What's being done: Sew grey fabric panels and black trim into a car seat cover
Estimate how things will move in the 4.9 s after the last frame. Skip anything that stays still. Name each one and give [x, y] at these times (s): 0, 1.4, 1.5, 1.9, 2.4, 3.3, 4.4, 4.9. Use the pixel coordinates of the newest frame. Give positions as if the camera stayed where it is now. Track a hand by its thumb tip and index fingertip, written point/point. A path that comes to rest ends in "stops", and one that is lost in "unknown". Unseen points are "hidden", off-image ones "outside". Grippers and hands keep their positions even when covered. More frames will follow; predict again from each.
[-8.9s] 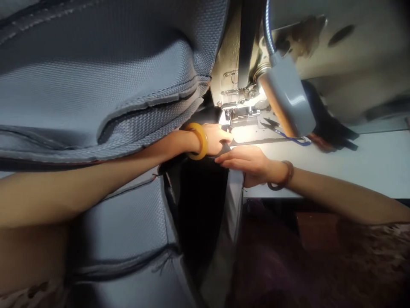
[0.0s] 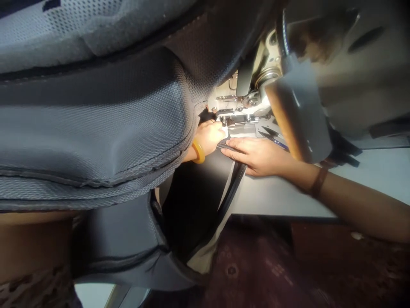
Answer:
grey and black fabric seat cover: [135, 141] [136, 138] [129, 129] [111, 151] [102, 126] [89, 118] [105, 124] [106, 113]
left hand: [218, 137]/[221, 138] [209, 142]/[220, 137] [202, 141]/[213, 137] [221, 141]/[224, 136] [220, 135]/[222, 135] [221, 131]/[222, 132] [217, 133]/[218, 138] [219, 128]/[218, 134]
right hand: [242, 163]/[222, 150] [236, 165]/[228, 155] [234, 163]/[228, 155] [228, 158]/[224, 151] [229, 152]/[225, 152] [226, 148]/[223, 145] [226, 148]/[223, 148] [219, 147]/[222, 145]

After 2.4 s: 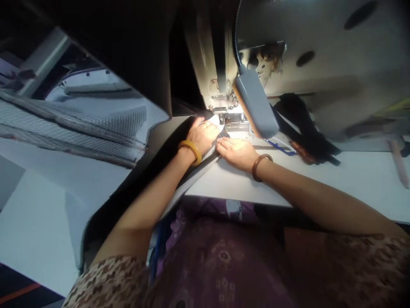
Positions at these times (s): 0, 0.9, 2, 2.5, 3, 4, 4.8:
grey and black fabric seat cover: [115, 115] [106, 109] [118, 115] [120, 106] [126, 106] [121, 93] [129, 99]
right hand: [221, 148]/[219, 149] [219, 143]/[217, 142] [219, 143]/[218, 145] [213, 142]/[216, 141] [214, 145]/[218, 143] [218, 139]/[216, 137] [216, 150]/[211, 146]

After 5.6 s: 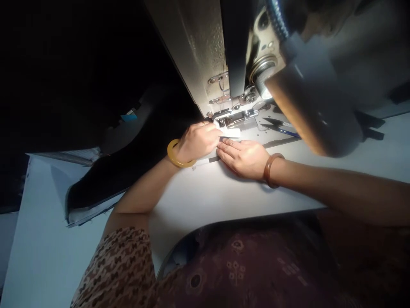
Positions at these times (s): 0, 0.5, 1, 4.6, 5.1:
grey and black fabric seat cover: [99, 128] [103, 125] [95, 129] [97, 247] [107, 225]
left hand: [217, 134]/[217, 137] [220, 136]/[218, 137] [219, 139]/[217, 141] [169, 193]/[177, 181] [180, 165]/[186, 163]
right hand: [223, 157]/[219, 151] [229, 147]/[226, 145] [232, 146]/[230, 135] [177, 210]/[176, 208] [162, 216]/[171, 201]

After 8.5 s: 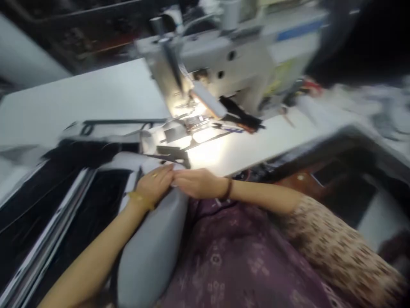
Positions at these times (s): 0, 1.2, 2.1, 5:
grey and black fabric seat cover: [102, 214] [79, 197] [83, 188] [101, 178]
left hand: [170, 176]/[173, 174] [165, 158]/[164, 154] [162, 152]/[167, 152] [180, 144]/[187, 142]
right hand: [178, 186]/[173, 185] [180, 160]/[170, 157] [181, 161]/[170, 157] [194, 146]/[190, 147]

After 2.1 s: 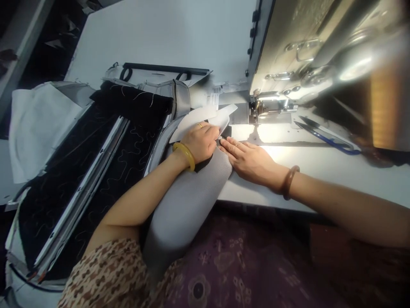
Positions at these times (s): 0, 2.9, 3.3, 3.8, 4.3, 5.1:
grey and black fabric seat cover: [122, 163] [140, 156] [142, 151] [144, 150] [150, 151] [145, 148]
left hand: [210, 138]/[215, 139] [238, 135]/[246, 133] [237, 132]/[246, 131] [242, 130]/[247, 130] [246, 124]/[246, 129] [245, 129]/[242, 133]
right hand: [231, 158]/[218, 147] [259, 147]/[249, 144] [260, 147]/[251, 146] [259, 145]/[246, 139] [262, 146]/[254, 148] [264, 141]/[255, 142]

